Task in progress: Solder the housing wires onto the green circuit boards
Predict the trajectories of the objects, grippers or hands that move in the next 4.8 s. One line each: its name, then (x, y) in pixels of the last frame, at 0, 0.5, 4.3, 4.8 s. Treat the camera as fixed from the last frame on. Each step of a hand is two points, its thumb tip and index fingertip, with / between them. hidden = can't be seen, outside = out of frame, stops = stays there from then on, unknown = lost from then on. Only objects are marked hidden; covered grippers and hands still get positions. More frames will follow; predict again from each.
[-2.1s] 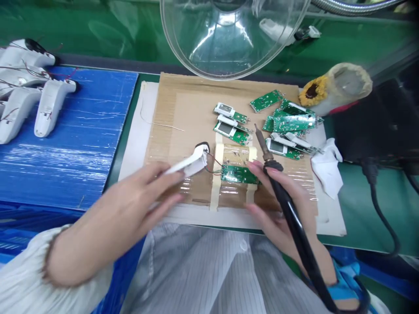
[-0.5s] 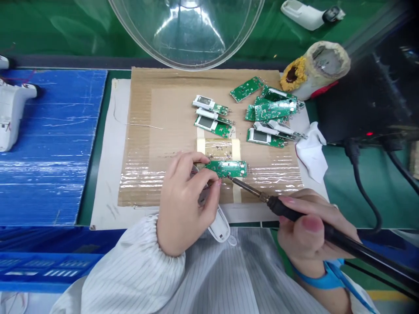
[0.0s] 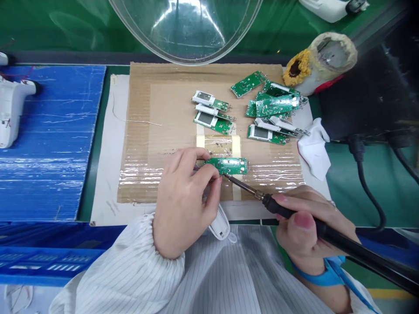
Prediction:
black soldering iron: (311, 224) (317, 216) hidden (246, 178)
white plastic housing with wires: (215, 215) (213, 213) outside outside
white plastic housing with wires: (11, 111) (11, 111) (158, 194) (166, 196)
left hand: (217, 176)/(217, 179) (215, 180)/(218, 179) (159, 157)/(164, 144) (184, 142)/(186, 141)
right hand: (299, 210)/(277, 198) (311, 204)/(288, 194) unknown

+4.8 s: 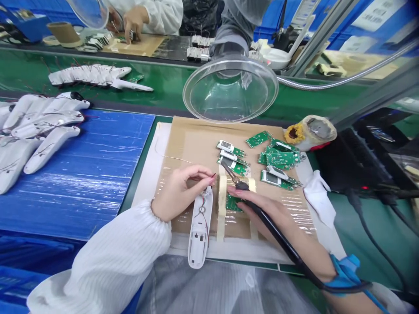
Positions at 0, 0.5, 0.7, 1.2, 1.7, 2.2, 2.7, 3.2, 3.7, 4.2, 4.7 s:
black soldering iron: (265, 218) (291, 231) (308, 240) (301, 237) (308, 234) (307, 235) (312, 236) (311, 217) (299, 216) (303, 217) (295, 221)
white plastic housing with wires: (200, 227) (196, 237) (197, 238) (198, 237) (198, 236) (198, 235) (202, 205) (188, 178) (185, 183) stops
left hand: (214, 180)/(214, 180) (222, 196)/(221, 204) (222, 197)/(222, 203) (222, 196)/(221, 203) (222, 195)/(221, 202) (224, 195)/(221, 202) (227, 227)/(229, 233) (215, 200)/(223, 197) (219, 197)/(220, 200) (219, 197)/(220, 201) (219, 201)/(222, 206)

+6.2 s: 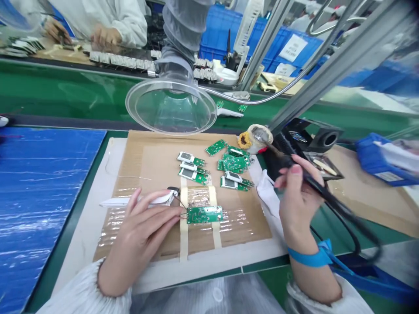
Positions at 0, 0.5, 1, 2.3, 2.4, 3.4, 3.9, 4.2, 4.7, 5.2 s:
black soldering iron: hidden (284, 175) (266, 210) (236, 239) (235, 239) (227, 250) (251, 253) (269, 255) (265, 249) (275, 226)
white plastic housing with wires: (139, 201) (138, 200) (141, 199) (143, 204) (149, 204) (196, 247) (195, 262) (196, 263) (196, 263) (185, 260)
left hand: (170, 216)/(184, 214) (169, 216)/(179, 211) (179, 211)/(185, 213) (162, 221)/(166, 214) (144, 238)/(153, 220) (202, 239)/(207, 239) (198, 226)/(200, 229) (198, 227)/(200, 230) (197, 227)/(198, 229) (194, 234)/(195, 225)

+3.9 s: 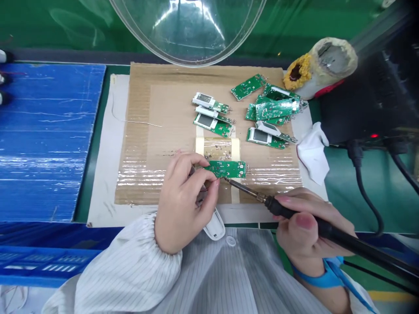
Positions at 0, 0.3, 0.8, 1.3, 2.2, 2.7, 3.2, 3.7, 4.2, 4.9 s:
black soldering iron: (284, 216) (314, 224) (309, 215) (337, 191) (316, 226) (318, 222) (310, 219) (304, 216) (322, 147) (258, 183)
white plastic housing with wires: (209, 212) (210, 212) (209, 213) (197, 209) (196, 209) (197, 208) (186, 203) (181, 204) outside outside
green circuit board: (226, 169) (226, 169) (227, 169) (226, 169) (227, 168) (226, 168) (229, 172) (232, 176) outside hidden
green circuit board: (274, 132) (274, 132) (274, 132) (274, 132) (274, 132) (274, 132) (274, 132) (274, 132) (274, 132) (223, 167)
left hand: (214, 180)/(217, 183) (214, 180)/(217, 183) (213, 180)/(214, 183) (209, 186)/(211, 178) (214, 182)/(217, 185) (214, 183)/(216, 185) (190, 193)/(191, 167) (182, 190)/(191, 167) outside outside

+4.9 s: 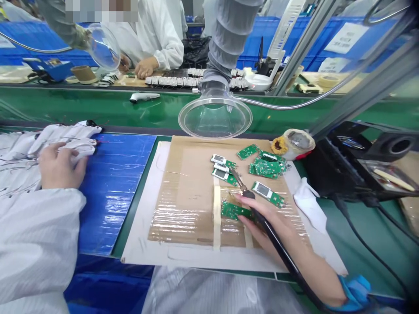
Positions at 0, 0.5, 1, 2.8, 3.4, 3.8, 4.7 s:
black soldering iron: (265, 225) (262, 226) hidden (281, 230) (313, 200) (326, 187) (287, 218)
white plastic housing with wires: (72, 153) (199, 244) (202, 246) (191, 240) (189, 239) (190, 231) (183, 199)
left hand: (91, 156)/(80, 158) (210, 230)/(198, 193) (219, 201)/(222, 207) (217, 205)/(216, 211) (218, 203)/(218, 209) (201, 225)/(212, 225) (215, 210)/(216, 213)

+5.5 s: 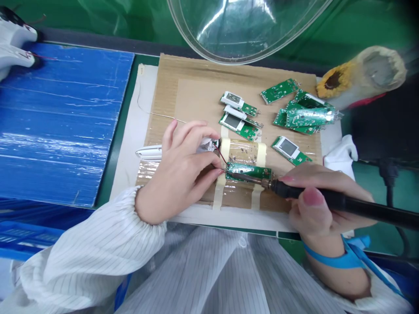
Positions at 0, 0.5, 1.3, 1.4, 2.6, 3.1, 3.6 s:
white plastic housing with wires: (177, 150) (177, 149) (178, 148) (178, 148) (177, 148) (176, 148) (187, 149)
left hand: (218, 167)/(219, 172) (220, 164)/(222, 168) (218, 163)/(219, 168) (218, 163)/(220, 168) (220, 166)/(223, 167) (219, 164)/(221, 168) (186, 179)/(194, 166)
right hand: (300, 186)/(293, 177) (319, 179)/(302, 171) (305, 180)/(288, 172) (314, 182)/(297, 176) (306, 179)/(291, 175) unknown

